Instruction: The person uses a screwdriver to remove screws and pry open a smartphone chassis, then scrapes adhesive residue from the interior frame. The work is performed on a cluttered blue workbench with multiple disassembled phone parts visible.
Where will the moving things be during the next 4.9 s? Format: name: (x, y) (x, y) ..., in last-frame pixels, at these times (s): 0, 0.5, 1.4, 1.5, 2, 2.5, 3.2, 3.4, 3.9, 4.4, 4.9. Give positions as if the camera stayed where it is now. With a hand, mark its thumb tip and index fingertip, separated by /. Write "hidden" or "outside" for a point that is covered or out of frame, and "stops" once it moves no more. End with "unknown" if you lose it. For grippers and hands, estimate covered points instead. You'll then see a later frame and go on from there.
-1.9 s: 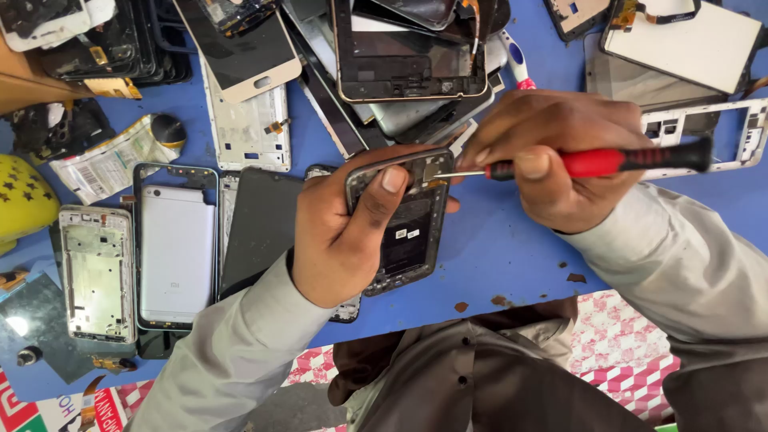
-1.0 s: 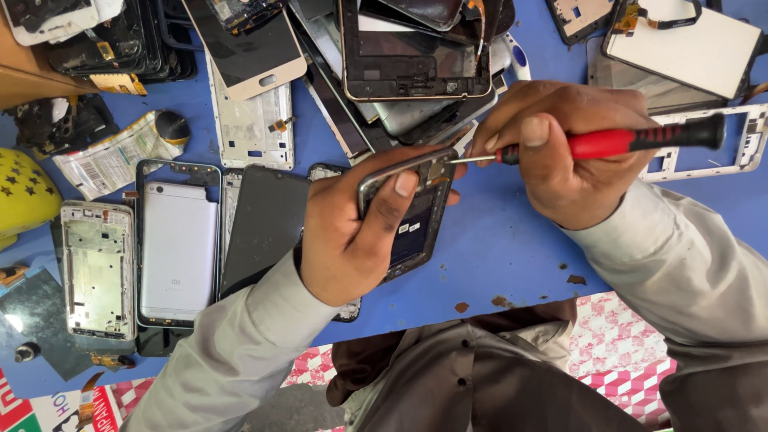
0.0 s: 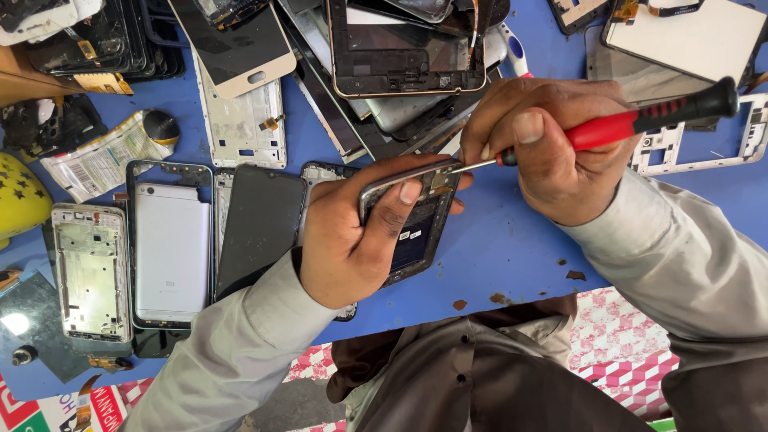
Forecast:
red and black screwdriver: (598, 132) (592, 131) (597, 150) (600, 143) (586, 114) (596, 175) (592, 127) (609, 149) (599, 187) (585, 135) (631, 163)
left hand: (415, 183)/(443, 162) (413, 178)/(446, 164) (410, 182)/(440, 157) (410, 182)/(442, 161) (415, 179)/(452, 170) (415, 175)/(450, 163) (418, 180)/(452, 173) (415, 178)/(452, 175) (405, 174)/(442, 157) (414, 185)/(449, 180) (410, 176)/(442, 172)
right hand: (528, 105)/(502, 148) (528, 109)/(502, 150) (531, 123)/(504, 158) (531, 115)/(501, 162) (524, 100)/(492, 155) (531, 134)/(501, 160) (535, 103)/(498, 163) (550, 123)/(505, 164) (549, 171)/(494, 166) (530, 118)/(492, 172) (593, 145)/(527, 163)

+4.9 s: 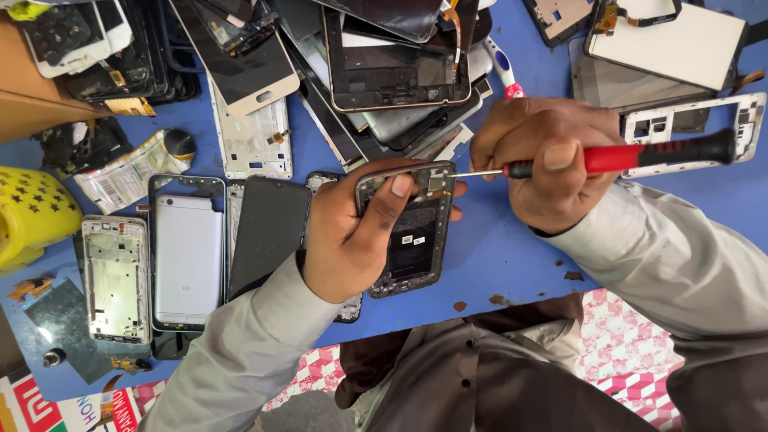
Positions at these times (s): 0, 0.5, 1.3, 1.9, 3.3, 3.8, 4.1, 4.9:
red and black screwdriver: (605, 160) (573, 153) (595, 142) (573, 135) (578, 171) (564, 133) (550, 130) (564, 149)
left hand: (403, 178)/(435, 174) (409, 180)/(436, 173) (406, 175)/(433, 178) (420, 194)/(439, 183) (417, 188)/(436, 183) (419, 191)/(440, 186) (422, 191)/(443, 187) (420, 182)/(439, 182)
right hand: (565, 144)/(513, 164) (515, 128)/(488, 164) (542, 128)/(501, 164) (510, 121)/(497, 174) (503, 140)/(502, 177) (493, 117)/(496, 171) (486, 124)/(490, 179) (504, 130)/(491, 168)

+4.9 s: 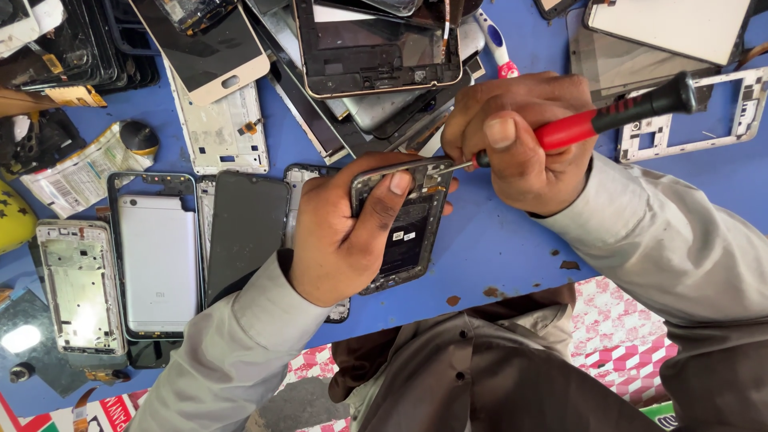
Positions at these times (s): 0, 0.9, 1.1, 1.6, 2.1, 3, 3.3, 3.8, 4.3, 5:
red and black screwdriver: (563, 132) (560, 123) (586, 123) (564, 147) (547, 116) (590, 130) (562, 135) (537, 113) (568, 122) (545, 123)
left hand: (405, 171)/(427, 170) (412, 184)/(433, 181) (409, 180)/(431, 177) (408, 180)/(425, 173) (414, 186)/(431, 179) stops
right hand: (496, 113)/(482, 154) (503, 113)/(488, 165) (527, 117)/(496, 160) (480, 120)/(486, 162) (468, 113)/(484, 168) (515, 113)/(502, 160) (483, 117)/(494, 161) (456, 116)/(476, 170) (493, 118)/(500, 167) (466, 126)/(483, 168)

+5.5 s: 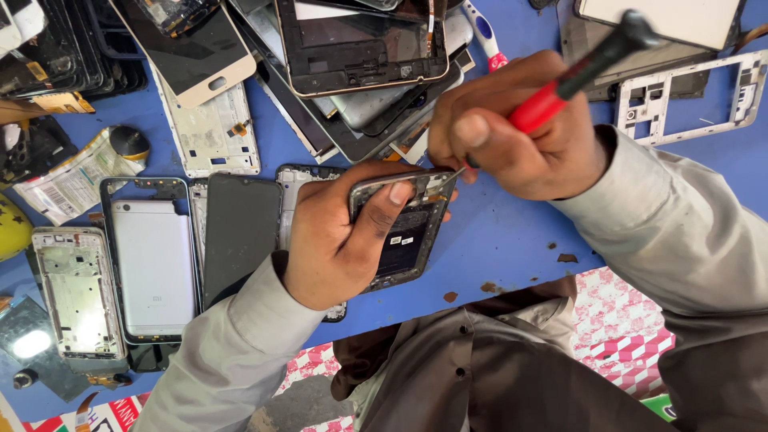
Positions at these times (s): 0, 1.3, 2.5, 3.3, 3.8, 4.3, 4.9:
red and black screwdriver: (534, 108) (535, 107) (538, 113) (590, 108) (556, 155) (587, 166) (588, 199)
left hand: (406, 186)/(425, 183) (407, 186)/(417, 175) (404, 185)/(422, 179) (405, 183)/(430, 187) (406, 184)/(425, 181) (389, 185)/(426, 185) (375, 168)/(404, 161)
right hand: (466, 121)/(480, 168) (454, 116)/(477, 163) (461, 113)/(482, 161) (516, 101)/(508, 157) (477, 142)/(488, 165) (518, 150)/(482, 174) (523, 174)/(490, 167)

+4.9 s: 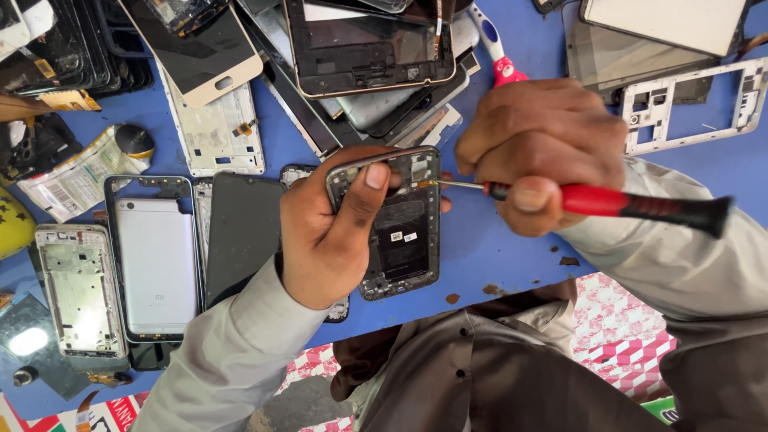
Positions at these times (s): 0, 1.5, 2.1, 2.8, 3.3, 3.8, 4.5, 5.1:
dark gray smartphone chassis: (390, 223) (378, 215) (372, 212) (381, 220) (385, 222) (385, 217) (393, 228) (394, 227)
red and black screwdriver: (588, 200) (562, 218) (533, 224) (561, 182) (578, 192) (571, 186) (562, 125) (587, 156)
left hand: (378, 170)/(406, 163) (355, 168)/(383, 154) (353, 166)/(375, 153) (360, 177)/(388, 161) (372, 178)/(400, 166) (376, 175)/(398, 159) (382, 179)/(410, 170) (388, 176)/(416, 176)
right hand: (524, 176)/(492, 170) (494, 191)/(478, 167) (461, 175)/(471, 170) (478, 151)/(462, 167) (501, 152)/(484, 165) (489, 145)/(483, 165) (482, 114)/(483, 165) (510, 126)/(499, 160)

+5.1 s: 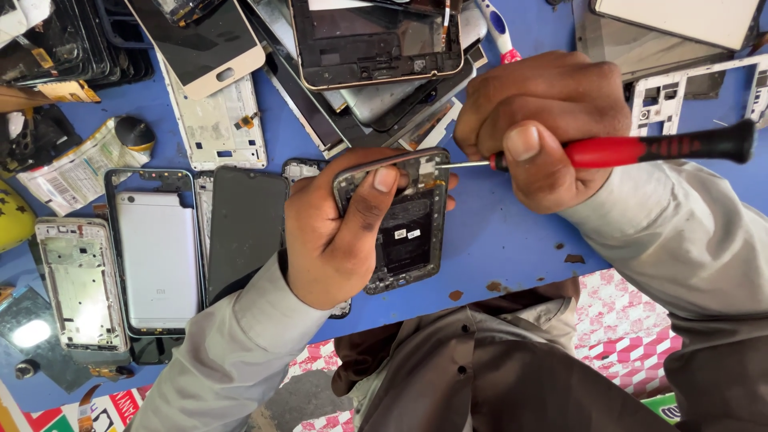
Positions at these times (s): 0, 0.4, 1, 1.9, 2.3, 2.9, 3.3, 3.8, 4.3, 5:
red and black screwdriver: (600, 151) (579, 117) (534, 105) (547, 104) (538, 89) (565, 83) (569, 129) (567, 109) (625, 121) (558, 191)
left hand: (389, 169)/(418, 170) (384, 169)/(419, 163) (397, 177)/(425, 173) (400, 174)/(417, 164) (408, 178)/(427, 175) (405, 174)/(425, 171) (396, 169)/(421, 159) (394, 170)/(421, 164) (381, 171)/(412, 169) (385, 168)/(415, 174)
right hand: (519, 118)/(506, 154) (493, 104)/(490, 155) (462, 116)/(495, 160) (466, 108)/(476, 156) (461, 97)/(486, 155) (486, 90)/(503, 153) (481, 104)/(492, 153) (487, 98)/(483, 157) (561, 101)/(505, 159) (491, 164)/(467, 172)

